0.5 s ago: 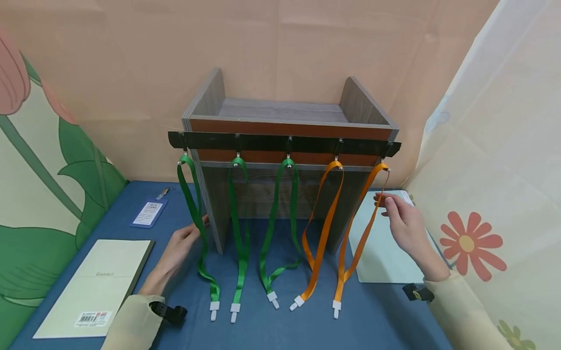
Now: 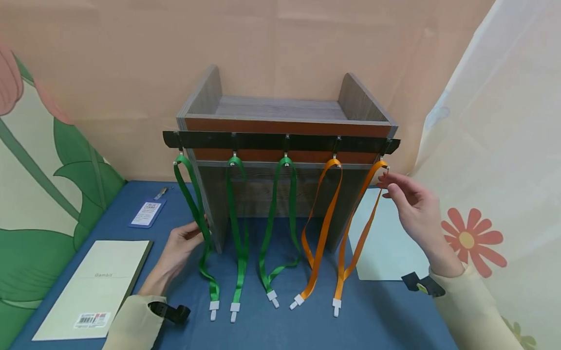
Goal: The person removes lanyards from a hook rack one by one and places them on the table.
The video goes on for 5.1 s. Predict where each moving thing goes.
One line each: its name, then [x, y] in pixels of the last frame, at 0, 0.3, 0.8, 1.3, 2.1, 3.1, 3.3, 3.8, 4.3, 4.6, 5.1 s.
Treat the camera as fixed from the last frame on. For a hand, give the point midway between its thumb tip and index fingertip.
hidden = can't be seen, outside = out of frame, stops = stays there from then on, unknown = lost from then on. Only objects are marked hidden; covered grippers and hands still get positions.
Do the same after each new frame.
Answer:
orange lanyard: [360, 241] [360, 241] [363, 241] [365, 240] [378, 229] [419, 187] [422, 188] [415, 188] [407, 192] [403, 199] [394, 207]
right hand: [381, 180] [382, 175] [381, 175] [383, 173] [414, 159] [465, 121] [467, 119] [465, 116] [443, 125] [433, 138] [421, 160]

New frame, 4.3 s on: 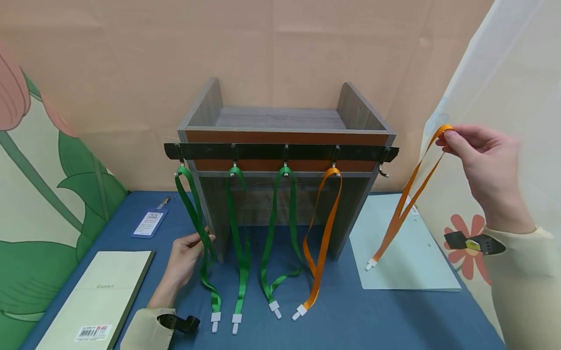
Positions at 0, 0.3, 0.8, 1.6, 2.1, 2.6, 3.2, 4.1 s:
orange lanyard: [407, 199] [403, 206] [395, 213] [380, 235] [373, 238] stops
right hand: [441, 131] [431, 145] [420, 166] [393, 224] [385, 241] [385, 234] [364, 225] [335, 182]

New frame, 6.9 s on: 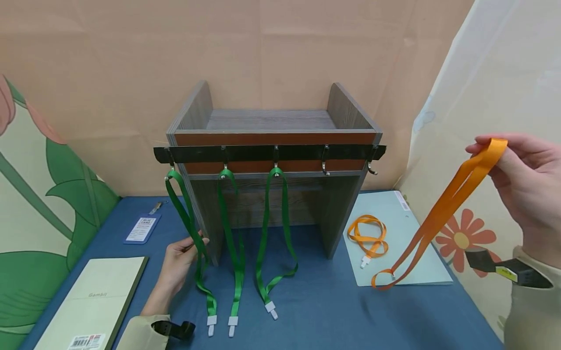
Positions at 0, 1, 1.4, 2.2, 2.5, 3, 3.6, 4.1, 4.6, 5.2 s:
orange lanyard: [437, 216] [413, 272] [393, 279] [378, 290] [376, 292] [373, 292] [371, 294] [358, 294] stops
right hand: [478, 142] [448, 207] [420, 227] [396, 266] [388, 273] [380, 283] [380, 292] [368, 273] [330, 249] [300, 204]

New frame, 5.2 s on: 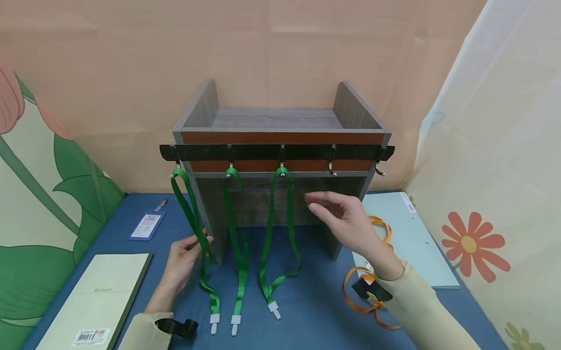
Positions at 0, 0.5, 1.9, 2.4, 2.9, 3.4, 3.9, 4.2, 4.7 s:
green lanyard: [280, 242] [280, 242] [296, 239] [324, 237] [341, 210] [352, 216] [346, 248] [344, 270] [334, 286]
right hand: [305, 204] [288, 188] [312, 177] [338, 161] [363, 138] [369, 154] [371, 192] [365, 211] [338, 231]

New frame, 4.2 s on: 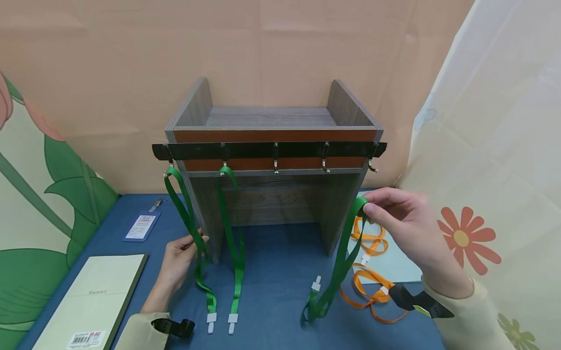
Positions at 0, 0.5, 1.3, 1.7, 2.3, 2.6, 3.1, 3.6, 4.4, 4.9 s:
green lanyard: [338, 265] [329, 282] [320, 296] [317, 297] [316, 302] stops
green lanyard: [234, 246] [234, 246] [234, 246] [234, 246] [234, 246] [234, 246] [234, 246] [233, 244] [235, 244] [252, 236]
right hand: [358, 207] [333, 228] [317, 278] [317, 307] [294, 271] [262, 236] [232, 188] [221, 178] [224, 180] [243, 165]

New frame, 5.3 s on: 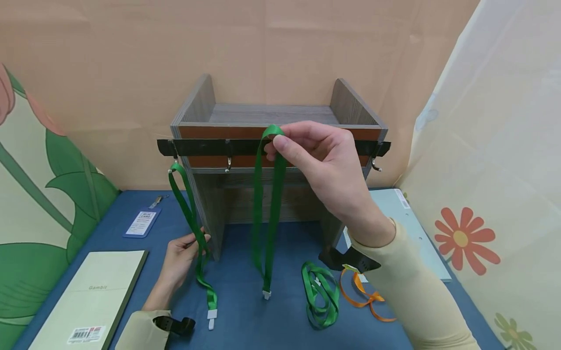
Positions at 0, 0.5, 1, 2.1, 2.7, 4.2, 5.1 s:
green lanyard: [267, 212] [280, 211] [285, 223] [274, 286] [272, 289] [266, 309] [267, 307]
right hand: [269, 142] [278, 157] [279, 176] [285, 229] [287, 237] [277, 314] [276, 290]

